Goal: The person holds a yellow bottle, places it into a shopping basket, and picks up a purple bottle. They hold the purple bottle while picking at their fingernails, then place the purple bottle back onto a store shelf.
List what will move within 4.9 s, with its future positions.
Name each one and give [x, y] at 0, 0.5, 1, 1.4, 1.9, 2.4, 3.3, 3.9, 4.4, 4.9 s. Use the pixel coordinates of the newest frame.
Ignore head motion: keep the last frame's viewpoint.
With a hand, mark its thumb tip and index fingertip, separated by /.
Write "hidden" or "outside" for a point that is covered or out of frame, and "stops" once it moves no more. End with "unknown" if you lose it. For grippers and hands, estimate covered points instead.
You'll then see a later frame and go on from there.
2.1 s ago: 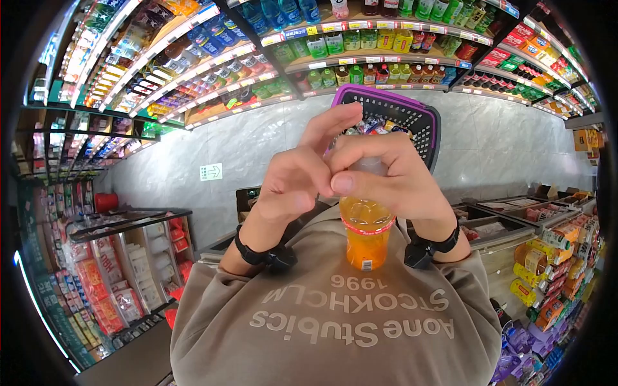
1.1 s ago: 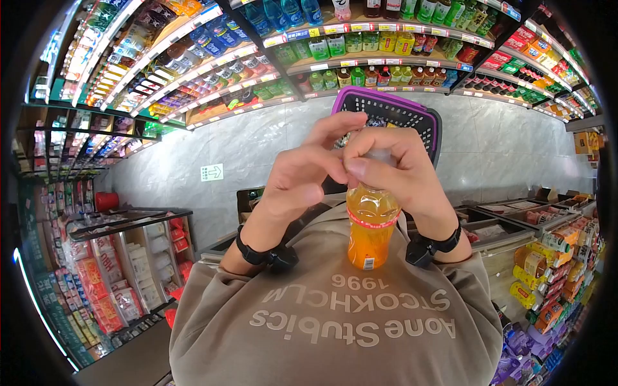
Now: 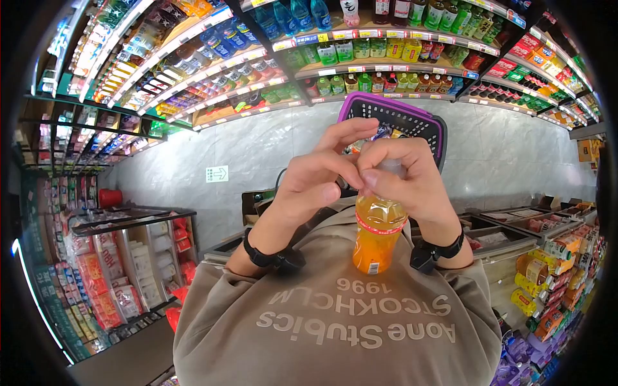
orange-yellow drink bottle: [379, 228] [381, 227] [381, 226] [381, 223] [380, 224] [378, 223] [377, 229] [380, 226] [385, 226] [389, 212]
right hand: [364, 175]/[362, 178] [367, 177]/[365, 178] [357, 179]/[353, 175] [361, 169]/[354, 168] [366, 168]/[362, 170] [360, 168]/[361, 172] [364, 180]/[359, 184] [374, 175]/[364, 176] [379, 176]/[372, 178] [398, 155]/[379, 148]

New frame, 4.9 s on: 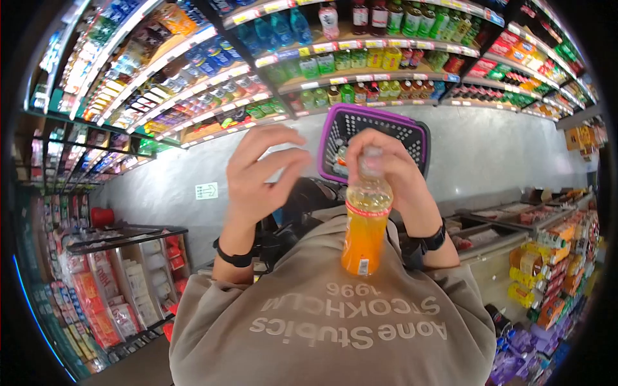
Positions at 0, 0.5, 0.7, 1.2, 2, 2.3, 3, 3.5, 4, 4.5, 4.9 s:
orange-yellow drink bottle: [367, 218] [371, 220] [378, 197] [252, 112] [149, 56] [142, 42] [162, 28] hidden hidden hidden hidden
left hand: [306, 164]/[304, 155] [329, 177]/[320, 173] [346, 190]/[346, 178] [313, 170]/[322, 146] [166, 56]/[159, 53] [158, 41]/[150, 41] [167, 28]/[160, 26] [236, 91]/[235, 89] [318, 122]/[315, 117] [337, 116]/[329, 112] [336, 116]/[329, 111]
right hand: [371, 164]/[354, 159] [402, 152]/[382, 143] [392, 141]/[384, 133] [359, 121]/[352, 102] [306, 93]/[301, 98] [293, 79]/[290, 83] [329, 87]/[328, 88] [393, 159]/[392, 162] [374, 164]/[373, 168] [347, 145]/[347, 154] [339, 145]/[336, 148]

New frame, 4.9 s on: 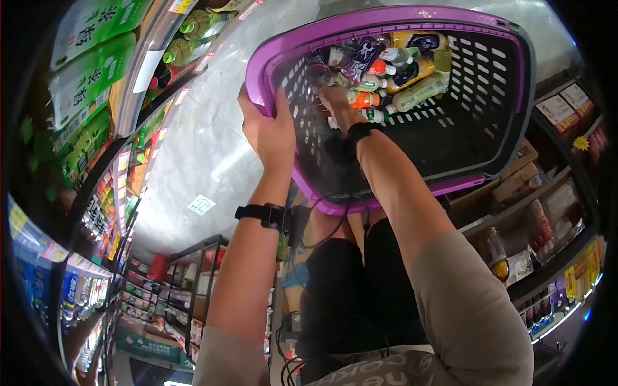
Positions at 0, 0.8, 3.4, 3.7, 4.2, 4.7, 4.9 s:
purple-label drink bottle: [359, 61] hidden hidden outside outside outside outside
left hand: [281, 91]/[250, 84] [262, 330]/[254, 313] unknown
right hand: [316, 86]/[315, 94] [476, 250]/[484, 235] unknown

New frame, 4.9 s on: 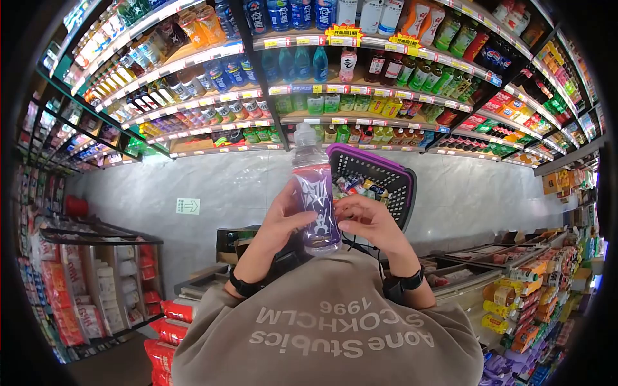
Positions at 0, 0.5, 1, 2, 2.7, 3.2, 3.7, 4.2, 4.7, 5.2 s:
purple-label drink bottle: [315, 195] [315, 201] [313, 200] [316, 208] [337, 212] [353, 218] [354, 239] [420, 318] [417, 305] [416, 292]
left hand: [314, 216]/[313, 178] [314, 222]/[316, 182] [313, 222]/[310, 181] [315, 228]/[312, 185] [338, 237]/[336, 192] [355, 243]/[352, 192] [358, 265]/[364, 222] [402, 337]/[423, 300] [411, 319]/[431, 291] [362, 294]/[376, 287]
right hand: [342, 226]/[337, 207] [341, 228]/[338, 210] [338, 228]/[338, 217] [431, 253]/[452, 245] [461, 252]/[467, 247] [472, 255]/[472, 250] [464, 254]/[478, 247] [443, 211]/[445, 203] [371, 167]/[364, 162] [423, 182]/[413, 202]

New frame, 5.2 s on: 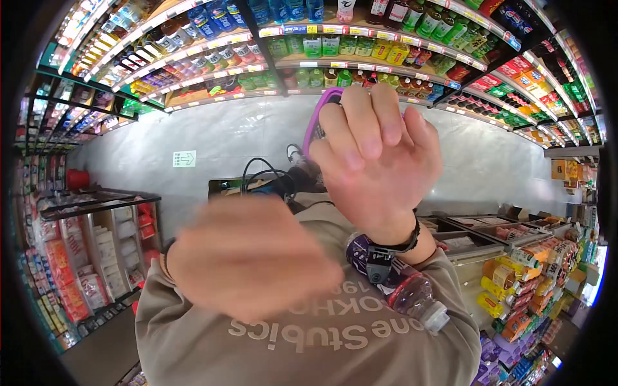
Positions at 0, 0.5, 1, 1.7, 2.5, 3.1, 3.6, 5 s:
purple-label drink bottle: [394, 280] [370, 279] [361, 283] [355, 281] [349, 282] [343, 285] [341, 288] [348, 288]
left hand: [309, 272]/[328, 265] [299, 191]/[301, 172] [287, 194]/[291, 174] [284, 192]/[292, 178] [268, 183]/[282, 174] [266, 188]/[276, 175] [269, 192]/[273, 178] [283, 195]/[291, 182]
right hand: [417, 106]/[399, 135] [430, 145]/[391, 198] [421, 141]/[382, 197] [429, 157]/[376, 198] [419, 163]/[360, 188] [411, 168]/[353, 191] [412, 175]/[348, 195] [434, 162]/[373, 197]

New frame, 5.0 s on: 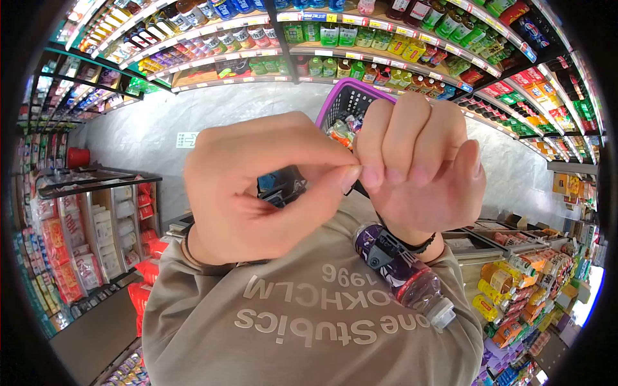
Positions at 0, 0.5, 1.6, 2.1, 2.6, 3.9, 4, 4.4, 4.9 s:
left hand: [329, 174]/[342, 160] [325, 166]/[328, 155] [324, 166]/[327, 151] [316, 164]/[327, 146] [316, 150]/[319, 146] [315, 163]/[322, 143] [313, 163]/[320, 141] [304, 159]/[314, 150] [296, 144]/[299, 146]
right hand: [493, 152]/[428, 181] [477, 158]/[408, 175] [449, 99]/[419, 155] [444, 93]/[417, 149] [432, 88]/[403, 139] [425, 90]/[397, 143] [424, 89]/[396, 142] [420, 87]/[389, 137] [412, 85]/[387, 139]

